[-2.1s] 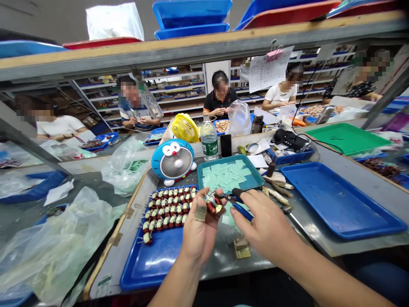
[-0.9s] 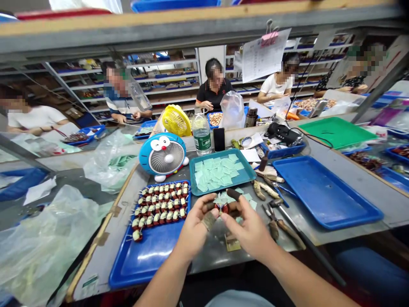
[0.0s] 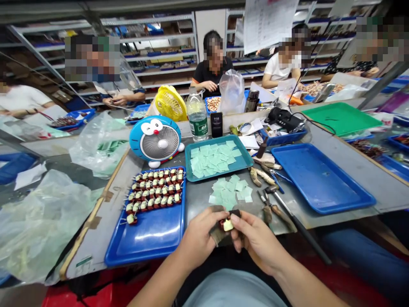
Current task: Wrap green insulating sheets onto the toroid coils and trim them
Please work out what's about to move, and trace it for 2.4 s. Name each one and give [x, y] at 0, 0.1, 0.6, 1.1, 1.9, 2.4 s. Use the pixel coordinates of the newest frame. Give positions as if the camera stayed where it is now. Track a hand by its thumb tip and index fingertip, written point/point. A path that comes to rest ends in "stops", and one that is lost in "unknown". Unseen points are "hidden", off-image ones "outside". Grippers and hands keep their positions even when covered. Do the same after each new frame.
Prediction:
red toroid coil with cream top: [227, 224] [225, 221] [227, 220] [227, 219] [226, 219] [227, 210]
left hand: [224, 230]/[230, 216] [226, 227]/[230, 215] [231, 228]/[228, 211] [229, 230]/[226, 210] [229, 226]/[227, 215] [229, 216]/[227, 210]
right hand: [232, 214]/[230, 225] [236, 215]/[237, 227] [243, 217]/[243, 217] [233, 224]/[231, 215] [231, 222]/[231, 218] [232, 223]/[229, 206]

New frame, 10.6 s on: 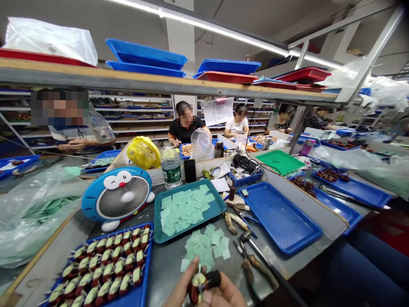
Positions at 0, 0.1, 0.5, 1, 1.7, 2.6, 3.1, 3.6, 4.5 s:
red toroid coil with cream top: hidden hidden [188, 289] [183, 299] [182, 296] outside hidden hidden [166, 289]
pliers with brown wrapped handles: [252, 266] [252, 266] [252, 266] [252, 266] [252, 266] [252, 266] [250, 252] [260, 281] [220, 289]

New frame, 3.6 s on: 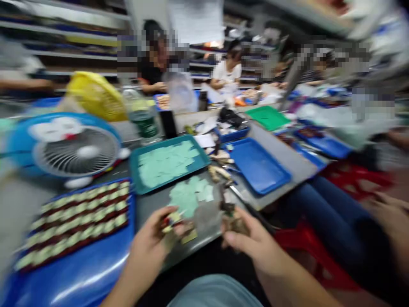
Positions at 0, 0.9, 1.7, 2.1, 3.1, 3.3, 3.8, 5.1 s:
red toroid coil with cream top: hidden [147, 234] [119, 263] [125, 262] [133, 246] [134, 247] [138, 251] [134, 252]
pliers with brown wrapped handles: [230, 217] [192, 228] [176, 240] [175, 239] [183, 240] [177, 244] [180, 242] [172, 254]
right hand: [224, 239]/[219, 220] [191, 243]/[189, 228] [181, 251]/[182, 252] [188, 241]/[188, 246] [185, 252]/[187, 247] [178, 254]/[179, 251] [182, 247]/[186, 250] [164, 272]/[167, 255]

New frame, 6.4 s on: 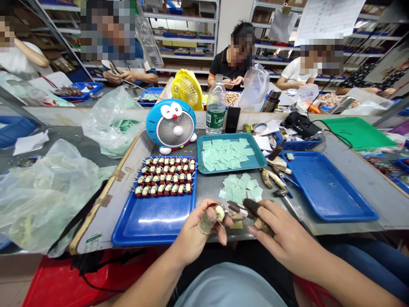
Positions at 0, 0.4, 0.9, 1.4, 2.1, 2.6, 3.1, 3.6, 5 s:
red toroid coil with cream top: [217, 213] [219, 216] [218, 216] [216, 209] [218, 212] [221, 213] [223, 224] [224, 233] [236, 222]
pliers with brown wrapped handles: [249, 217] [250, 220] [249, 217] [247, 215] [245, 212] [248, 214] [248, 226] [251, 228] [265, 235]
left hand: [213, 209]/[223, 213] [218, 213]/[224, 216] [212, 207]/[223, 220] [214, 208]/[221, 210] [215, 207]/[223, 213] [215, 208]/[228, 213] [217, 222]/[231, 227] [219, 228]/[231, 236] [240, 231]/[245, 222]
right hand: [254, 227]/[256, 229] [255, 229]/[258, 233] [253, 221]/[253, 219] [251, 222]/[257, 227] [249, 215]/[252, 217] [253, 219]/[257, 223] [252, 231]/[250, 231] [259, 229]/[247, 215] [265, 249]/[267, 252]

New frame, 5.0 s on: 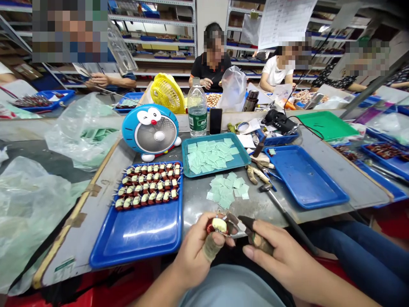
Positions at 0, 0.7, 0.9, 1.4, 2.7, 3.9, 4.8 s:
red toroid coil with cream top: [218, 226] [207, 211] [201, 213] [198, 217] [196, 249] [220, 228] [196, 231]
pliers with brown wrapped handles: [248, 234] [236, 213] [233, 212] [232, 216] [240, 228] [249, 229] [223, 225]
left hand: [220, 235]/[228, 224] [216, 220]/[215, 202] [208, 221]/[210, 204] [205, 226]/[206, 206] [189, 248]/[212, 252] [225, 239]/[228, 226] [199, 243]/[207, 227]
right hand: [249, 248]/[251, 251] [238, 222]/[243, 226] [237, 223]/[239, 225] [239, 224]/[233, 222] [243, 233]/[235, 226] [249, 233]/[241, 222] [228, 227]/[230, 229]

